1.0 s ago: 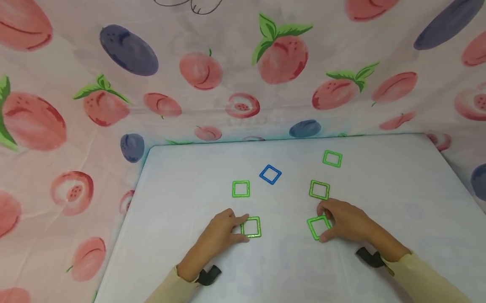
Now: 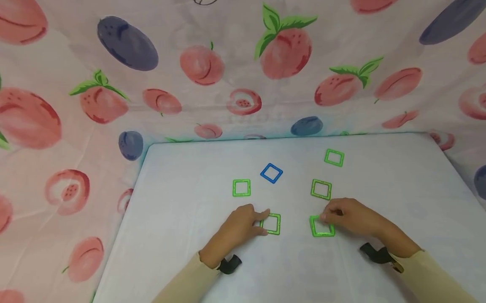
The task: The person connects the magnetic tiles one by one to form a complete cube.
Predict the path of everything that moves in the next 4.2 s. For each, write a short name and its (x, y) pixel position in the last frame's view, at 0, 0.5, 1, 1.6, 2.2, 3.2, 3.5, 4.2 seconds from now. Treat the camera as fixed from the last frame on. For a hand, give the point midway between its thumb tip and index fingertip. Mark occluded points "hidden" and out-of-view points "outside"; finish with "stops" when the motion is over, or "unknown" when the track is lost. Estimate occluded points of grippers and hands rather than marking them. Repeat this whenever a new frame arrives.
green square magnetic tile: (322, 226) (302, 208) (289, 200) (280, 198) (275, 200) (274, 203) (273, 203) (272, 207)
left hand: (269, 222) (271, 225) (270, 223) (268, 217) (268, 215) (266, 214) (263, 202) (268, 209)
right hand: (322, 220) (306, 209) (292, 201) (284, 199) (282, 200) (281, 204) (280, 203) (275, 202)

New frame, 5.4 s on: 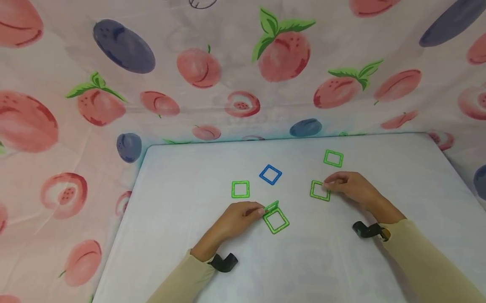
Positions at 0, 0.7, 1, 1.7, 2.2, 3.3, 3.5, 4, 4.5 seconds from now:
green square magnetic tile: (271, 207) (271, 208) (271, 207) (268, 205) (269, 204) (268, 206) (267, 208) (263, 215) (263, 216)
green square magnetic tile: (320, 190) (321, 194) (319, 191) (296, 203) (280, 202) (279, 203) (278, 204) (274, 207) (274, 208)
right hand: (324, 185) (323, 189) (324, 191) (301, 204) (285, 203) (284, 204) (284, 206) stops

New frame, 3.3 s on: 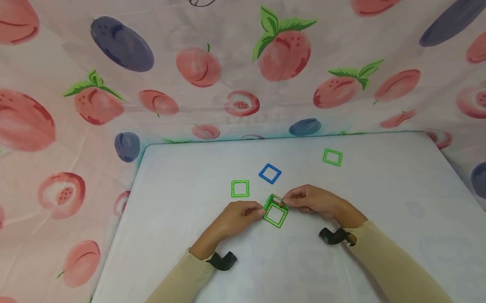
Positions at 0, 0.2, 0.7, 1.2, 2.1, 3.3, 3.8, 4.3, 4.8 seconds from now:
green square magnetic tile: (268, 205) (267, 207) (263, 214) (263, 215) (263, 213) stops
green square magnetic tile: (240, 189) (240, 189) (240, 189) (240, 189) (240, 188) (282, 174) (301, 203) (296, 213) (293, 213)
left hand: (266, 214) (264, 214) (267, 203) (267, 204) (267, 203) (269, 198) stops
right hand: (284, 203) (284, 205) (280, 208) (280, 207) (245, 183) (285, 172) (303, 204) (299, 218) (293, 219)

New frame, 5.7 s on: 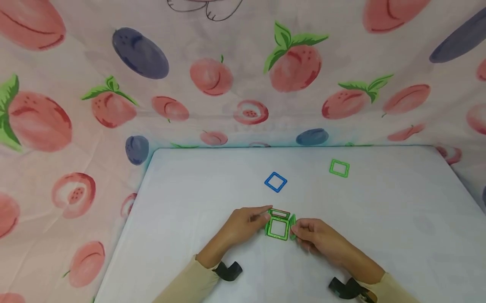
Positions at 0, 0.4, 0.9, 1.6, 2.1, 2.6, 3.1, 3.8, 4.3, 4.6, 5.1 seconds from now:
green square magnetic tile: (268, 223) (268, 223) (268, 224) (269, 225) (281, 228) stops
green square magnetic tile: (279, 214) (280, 214) (279, 214) (276, 213) (270, 216) stops
green square magnetic tile: (292, 227) (292, 227) (288, 225) (289, 220) (279, 207) stops
blue square magnetic tile: (276, 182) (276, 182) (276, 182) (276, 182) (276, 182) (275, 182) (275, 182) (295, 193) (297, 215) (293, 217) (290, 217)
right hand: (292, 232) (291, 231) (285, 229) (290, 226) (285, 203) (282, 180) (283, 182) (299, 192) (301, 222) (294, 224) (290, 224)

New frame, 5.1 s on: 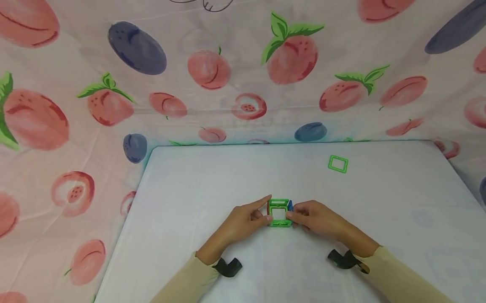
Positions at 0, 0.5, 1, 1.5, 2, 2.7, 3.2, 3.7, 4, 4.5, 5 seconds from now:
green square magnetic tile: (338, 164) (338, 164) (338, 164) (338, 163) (338, 171) (313, 196) (298, 201) (281, 208) stops
right hand: (290, 219) (287, 212) (294, 196) (331, 167) (334, 177) (313, 203) (298, 213) (283, 219) (279, 220) (276, 220) (289, 210)

